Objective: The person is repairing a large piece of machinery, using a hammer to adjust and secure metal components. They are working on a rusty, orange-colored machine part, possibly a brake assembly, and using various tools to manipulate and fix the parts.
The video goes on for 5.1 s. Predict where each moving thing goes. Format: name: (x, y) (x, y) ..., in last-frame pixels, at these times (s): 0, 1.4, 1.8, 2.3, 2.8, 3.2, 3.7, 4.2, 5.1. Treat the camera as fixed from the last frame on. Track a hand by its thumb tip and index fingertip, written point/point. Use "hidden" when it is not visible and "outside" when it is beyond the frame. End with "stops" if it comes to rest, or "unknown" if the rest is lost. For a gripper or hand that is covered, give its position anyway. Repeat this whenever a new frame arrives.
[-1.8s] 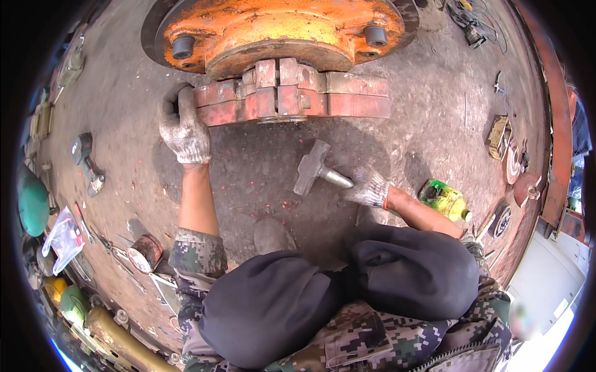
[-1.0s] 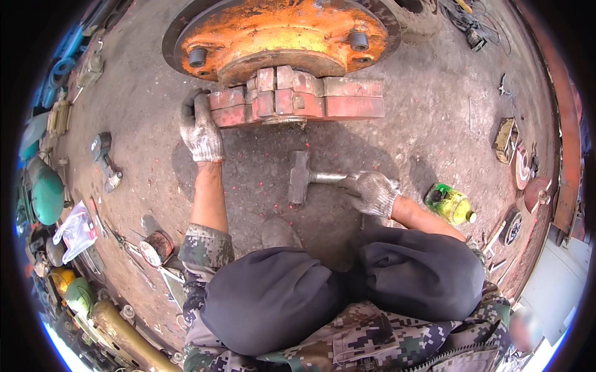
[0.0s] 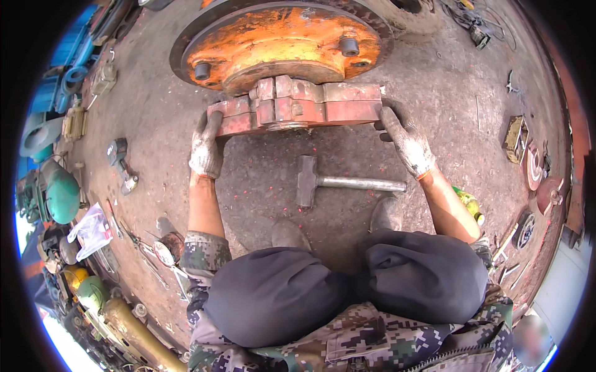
left hand: (216, 112)/(222, 104) (244, 115)/(232, 97) (246, 115)/(226, 96) (236, 112)/(240, 99) (237, 110)/(240, 96) (239, 110)/(240, 94) (247, 114)/(243, 96) (243, 115)/(238, 97) (200, 113)/(215, 104)
right hand: (386, 110)/(382, 103) (363, 99)/(374, 82) (363, 97)/(376, 82) (368, 101)/(377, 84) (373, 108)/(383, 83) (373, 113)/(380, 84) (378, 113)/(372, 82) (371, 118)/(367, 88) (403, 106)/(395, 94)

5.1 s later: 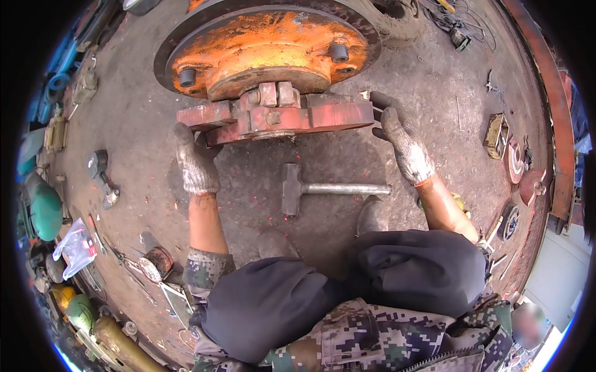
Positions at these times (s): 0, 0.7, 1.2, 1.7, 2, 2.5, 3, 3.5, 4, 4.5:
left hand: (180, 126)/(193, 117) (190, 117)/(194, 114) (183, 118)/(196, 116) (182, 124)/(194, 120) (185, 139)/(193, 129) (216, 214)/(218, 217) (211, 357)/(213, 352) (138, 251)/(158, 230) outside (330, 349)/(298, 313)
right hand: (385, 112)/(375, 99) (363, 113)/(357, 100) (361, 112)/(352, 106) (357, 110)/(354, 100) (358, 118)/(358, 107) (394, 160)/(389, 161) outside outside (511, 343)/(508, 343) (505, 354)/(492, 357)

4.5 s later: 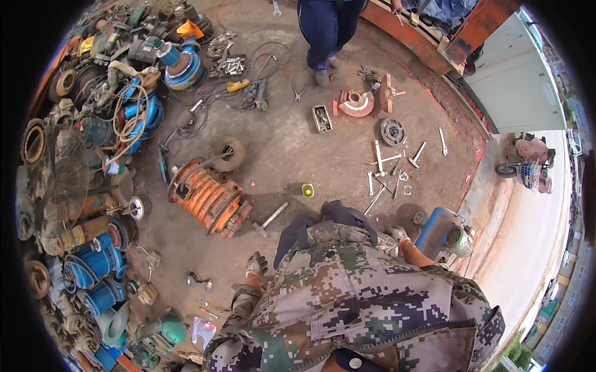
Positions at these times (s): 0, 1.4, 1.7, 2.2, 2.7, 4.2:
left hand: (257, 253)/(259, 254) (238, 200)/(244, 205) (218, 175)/(225, 178) (239, 191)/(242, 189) (285, 156)/(290, 153) (286, 112)/(287, 111)
right hand: (384, 224)/(381, 230) (300, 104)/(304, 110) (304, 107)/(308, 111) (262, 58)/(266, 58) (222, 65)/(223, 60) (169, 104)/(170, 102)

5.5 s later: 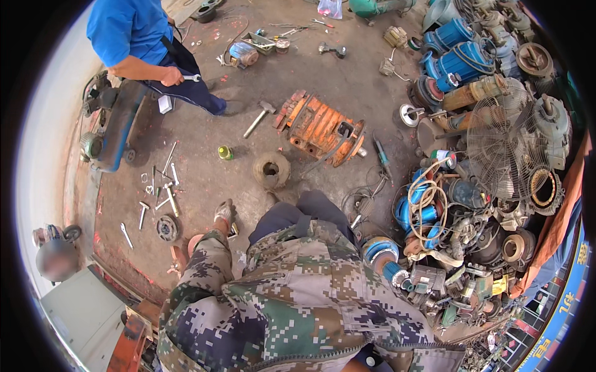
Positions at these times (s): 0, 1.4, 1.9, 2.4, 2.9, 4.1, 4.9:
left hand: (231, 199)/(231, 203) (327, 171)/(337, 153) (331, 179)/(339, 172) unknown
right hand: (369, 245)/(366, 247) (356, 133)/(342, 134) (345, 133)/(348, 135) (397, 158)/(388, 161) (382, 169)/(377, 168) (382, 126)/(371, 131) (332, 150)/(329, 153)

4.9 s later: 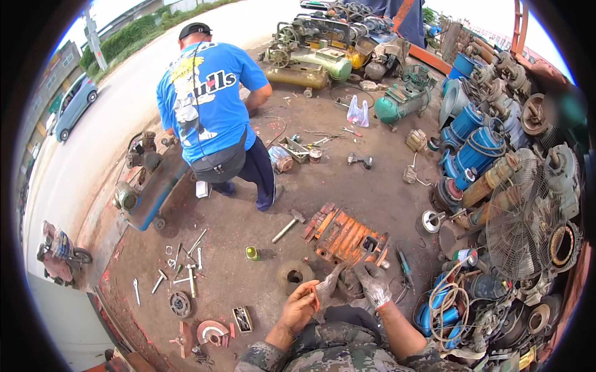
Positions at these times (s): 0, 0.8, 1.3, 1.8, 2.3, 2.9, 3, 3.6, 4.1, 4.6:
left hand: (311, 294)/(316, 283) (334, 282)/(337, 280) (324, 285)/(326, 278) (311, 269)/(315, 268) (311, 258)/(317, 255) (307, 253)/(307, 247) (313, 256)/(313, 249) (311, 254)/(324, 252) (321, 278)/(326, 255) (329, 259)/(336, 254)
right hand: (357, 268)/(354, 270) (338, 285)/(337, 275) (331, 276)/(333, 269) (320, 281)/(320, 271) (318, 287)/(318, 279) (309, 289)/(310, 282) (308, 294)/(311, 287) (307, 297)/(308, 289) (304, 297)/(304, 288) (323, 299)/(323, 289)

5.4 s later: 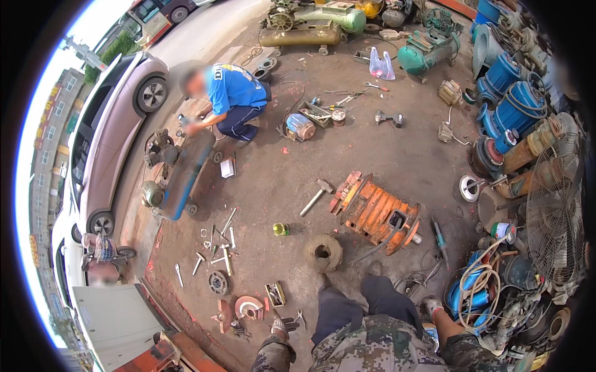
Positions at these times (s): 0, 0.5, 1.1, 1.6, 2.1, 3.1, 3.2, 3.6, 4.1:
left hand: (272, 309)/(293, 319) (287, 317)/(304, 323) (278, 317)/(294, 320) (268, 310)/(283, 311) (284, 318)/(299, 320) (341, 346)/(351, 338) (329, 344)/(339, 336) (277, 334)/(290, 329) (288, 349)/(303, 341)
right hand: (419, 306)/(417, 302) (415, 269)/(414, 267) (412, 308)/(412, 305) (409, 287)/(410, 287) (418, 290)/(419, 290) (370, 238)/(375, 237) (377, 239)/(378, 238) (340, 250)/(342, 248) (305, 255)/(307, 253)

